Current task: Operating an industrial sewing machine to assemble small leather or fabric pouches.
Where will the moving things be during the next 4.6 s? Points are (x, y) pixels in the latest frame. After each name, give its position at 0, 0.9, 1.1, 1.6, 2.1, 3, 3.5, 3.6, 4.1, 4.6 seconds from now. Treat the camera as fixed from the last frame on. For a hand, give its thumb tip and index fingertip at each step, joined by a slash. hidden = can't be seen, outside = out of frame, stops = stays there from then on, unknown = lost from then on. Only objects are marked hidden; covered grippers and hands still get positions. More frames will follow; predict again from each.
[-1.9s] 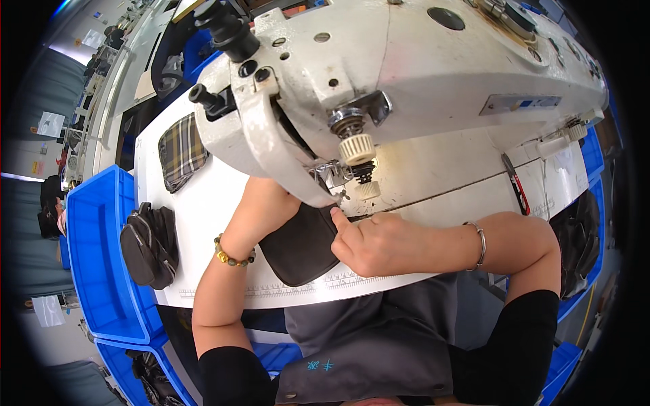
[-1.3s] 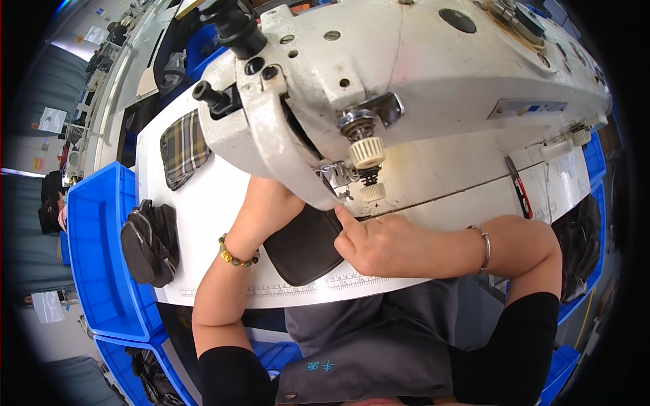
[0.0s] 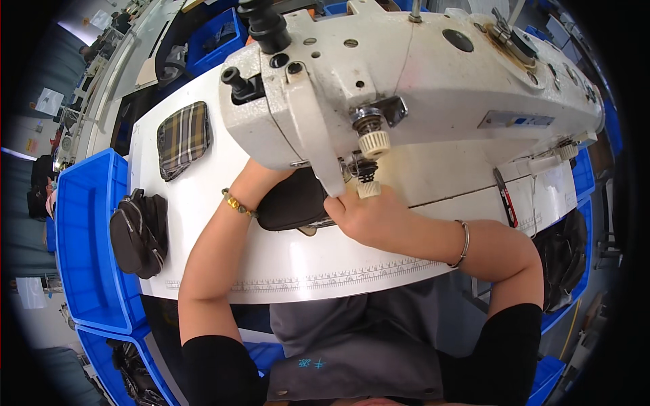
dark brown zippered pouch: (298, 197) (301, 179) (301, 175) (291, 183) (294, 189) (298, 182) (299, 178) (298, 179) (285, 177) (283, 185)
left hand: (313, 146)/(314, 125) (311, 199)/(318, 192) (312, 202)/(313, 195) (322, 208)/(328, 193) (320, 211)/(326, 200) (309, 182)/(315, 163) (320, 187)/(320, 174) (320, 188)/(321, 175) (317, 178)/(318, 167) (316, 176)/(316, 167)
right hand: (348, 210)/(349, 209) (349, 197)/(350, 191) (357, 195)/(351, 191) (349, 212)/(346, 204) (353, 233)/(350, 223) (355, 214)/(358, 213) (356, 201)/(357, 196) (358, 203)/(352, 193) (361, 205)/(357, 196) (361, 207)/(365, 204)

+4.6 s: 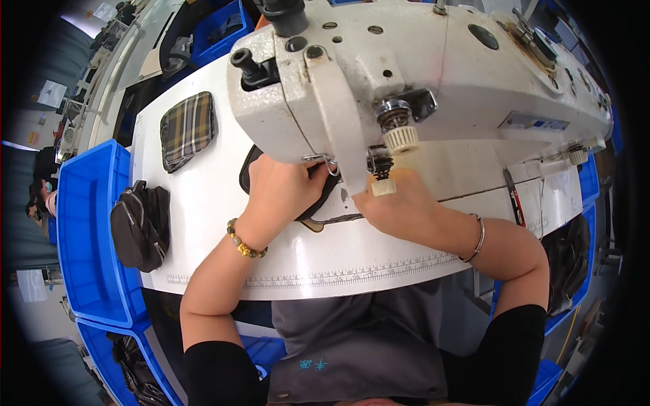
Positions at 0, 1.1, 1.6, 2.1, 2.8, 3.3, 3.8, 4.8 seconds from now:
left hand: (322, 170)/(322, 161) (330, 229)/(341, 198) (335, 204)/(336, 179) (324, 200)/(329, 170) (325, 192)/(326, 174) (329, 190)/(337, 172) (324, 196)/(331, 186) (316, 174)/(323, 157)
right hand: (367, 203)/(372, 200) (363, 229)/(354, 213) (363, 212)/(366, 209) (349, 182)/(354, 181) (360, 187)/(358, 183) (358, 187)/(355, 180) (358, 218)/(354, 207) (358, 205)/(351, 195)

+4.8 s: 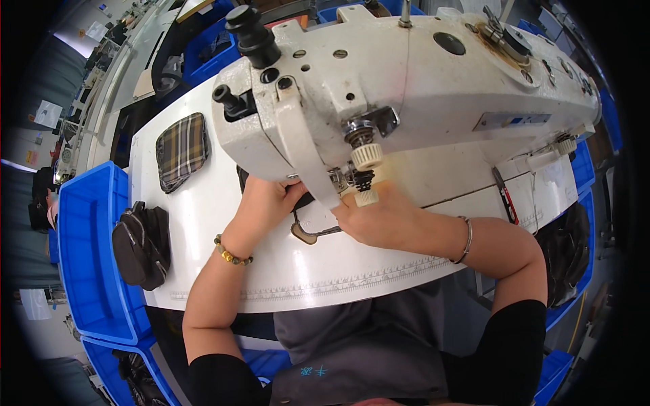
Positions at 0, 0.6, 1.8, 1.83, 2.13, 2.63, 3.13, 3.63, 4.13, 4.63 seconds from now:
dark brown zippered pouch: (286, 185) (282, 184) (289, 218) (289, 218) (292, 226) (305, 232) (306, 226) (301, 213) (301, 205) (289, 197)
left hand: (307, 187)/(312, 171) (312, 191)/(317, 177) (318, 184)/(306, 179) (317, 184)/(306, 178) (312, 184)/(301, 178) (320, 187)/(300, 188) (310, 195)/(293, 182) (307, 231)/(317, 210) (315, 234)/(327, 214) (318, 215)/(327, 196)
right hand: (349, 215)/(342, 205) (351, 208)/(334, 190) (356, 216)/(358, 212) (354, 218)/(355, 213) (346, 225)/(345, 218) (351, 228)/(352, 222) (356, 226)/(358, 223) (348, 245)/(339, 230) (355, 252)/(356, 246) (353, 230)/(356, 224)

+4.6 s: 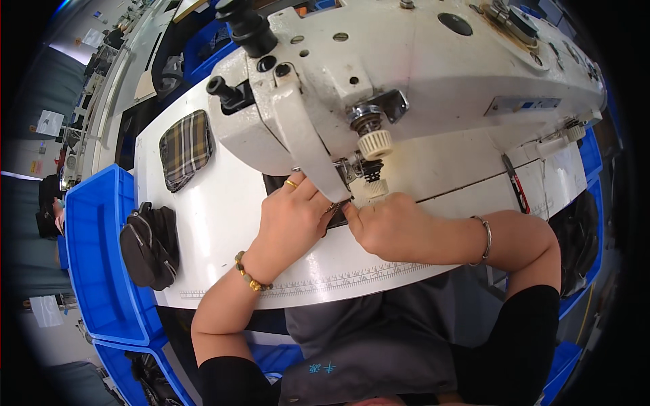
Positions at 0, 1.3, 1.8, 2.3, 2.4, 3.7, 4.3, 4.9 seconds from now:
dark brown zippered pouch: (297, 191) (306, 188) (302, 188) (301, 202) (297, 203) (281, 199) (290, 200) (304, 205)
left hand: (326, 207)/(335, 188) (320, 207)/(330, 196) (317, 198)/(332, 184) (300, 180)/(302, 174) (293, 179)/(295, 172) (315, 199)/(329, 184) (314, 195)/(323, 183) (320, 211)/(329, 197)
right hand: (363, 221)/(365, 216) (362, 219)/(365, 215) (364, 207)/(356, 200) (356, 200)/(352, 194) (352, 198)/(346, 189) (349, 216)/(343, 210) (352, 213)/(352, 209) (361, 220)/(364, 217)

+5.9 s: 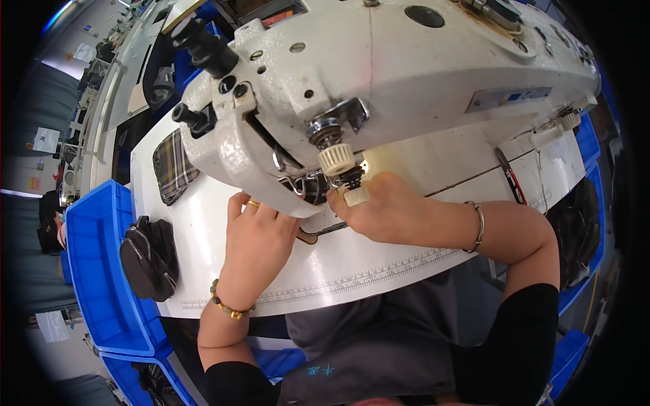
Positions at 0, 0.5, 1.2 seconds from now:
dark brown zippered pouch: (298, 195) (296, 200) (284, 204)
left hand: (297, 219)/(305, 198) (301, 225)/(313, 205) (321, 219)/(329, 212)
right hand: (356, 215)/(360, 213) (349, 223)/(345, 216) (354, 234)/(357, 231)

